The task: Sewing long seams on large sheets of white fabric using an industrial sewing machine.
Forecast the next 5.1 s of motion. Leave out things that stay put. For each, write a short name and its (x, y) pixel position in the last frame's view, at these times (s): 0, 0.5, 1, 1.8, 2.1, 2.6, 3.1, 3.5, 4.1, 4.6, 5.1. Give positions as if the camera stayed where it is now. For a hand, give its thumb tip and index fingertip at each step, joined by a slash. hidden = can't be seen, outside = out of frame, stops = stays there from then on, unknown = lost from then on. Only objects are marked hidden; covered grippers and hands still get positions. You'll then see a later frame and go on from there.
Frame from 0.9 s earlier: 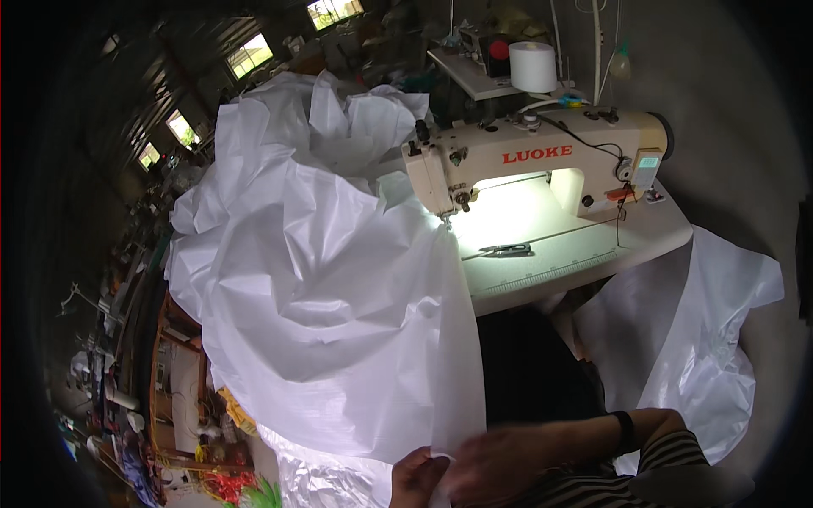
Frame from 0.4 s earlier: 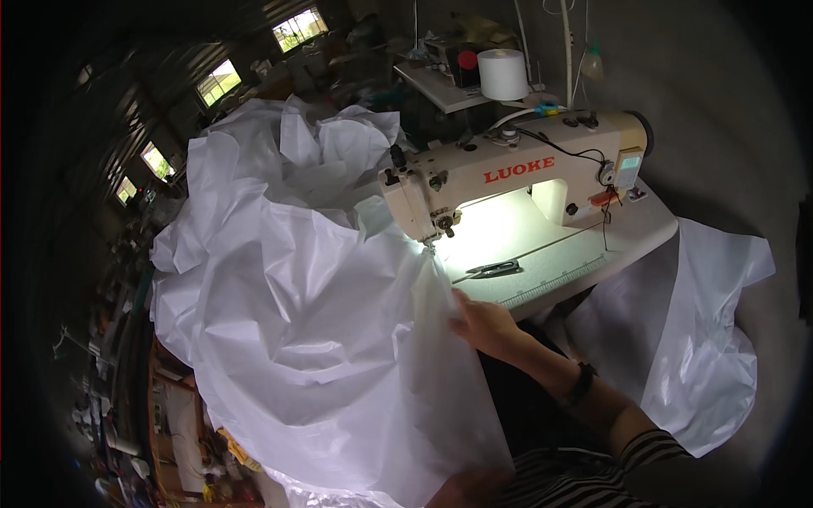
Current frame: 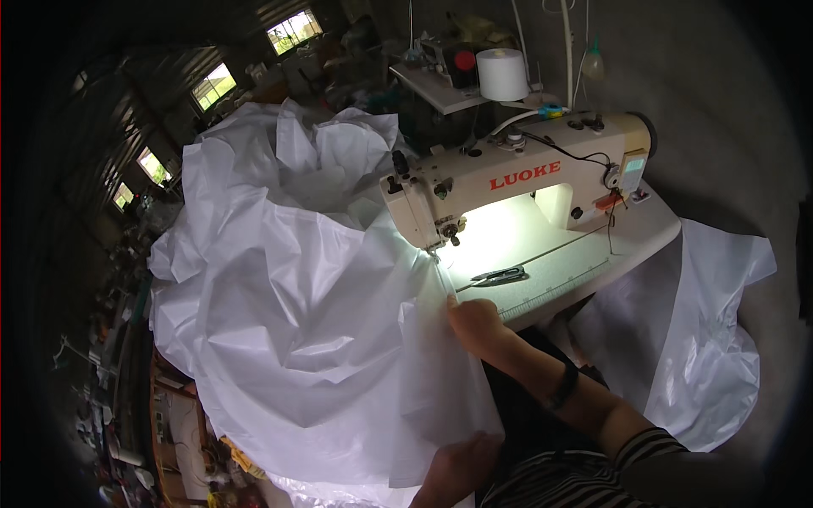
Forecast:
large white fabric sheet: (315, 317) (323, 316) (317, 305) (312, 292) (317, 285) (312, 290) (312, 291) (311, 312) (271, 304) (283, 292) (319, 319)
left hand: (491, 452)/(497, 440) (499, 456)/(505, 441) (465, 413)/(460, 401) (364, 378)/(349, 365) (407, 395)/(391, 376) (362, 321)/(351, 314) (445, 391)/(419, 363) (439, 431)/(431, 422) (427, 420)/(422, 401) (372, 406)/(358, 377) (493, 473)/(499, 445)
right hand: (464, 322)/(451, 294) (504, 373)/(491, 344) (506, 407)/(496, 371) (449, 307)/(443, 281) (458, 321)/(450, 297) (453, 309)/(440, 284) (456, 309)/(449, 289) (494, 344)/(489, 346) (336, 307)/(333, 297) (338, 298)/(333, 286) (501, 426)/(490, 407)

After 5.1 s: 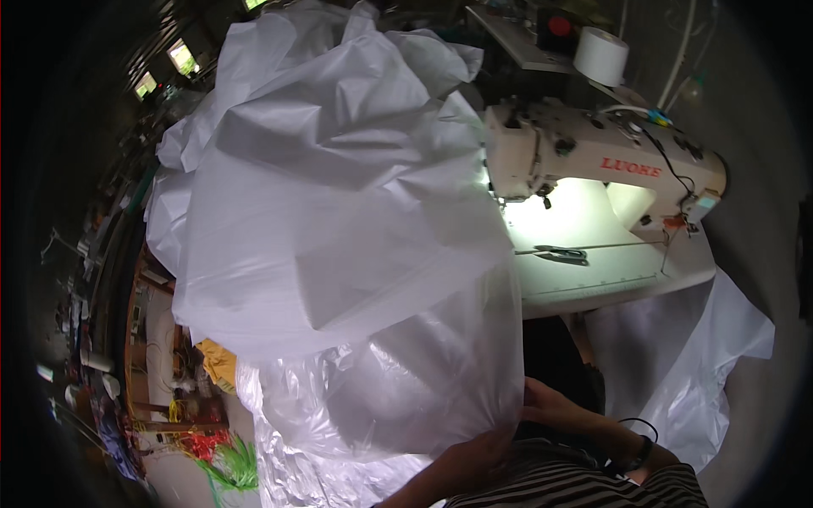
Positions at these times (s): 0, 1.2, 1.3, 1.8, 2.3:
large white fabric sheet: (349, 241) (376, 219) (379, 217) (377, 237) (384, 241)
left hand: (498, 455)/(513, 428) (329, 332)/(339, 289) (265, 318)/(282, 283) (468, 487)/(475, 476) (422, 324)/(409, 280)
right hand: (517, 408)/(508, 383) (509, 366)/(503, 365) (509, 366)/(503, 365) (527, 360)/(528, 348) (523, 405)/(520, 412)

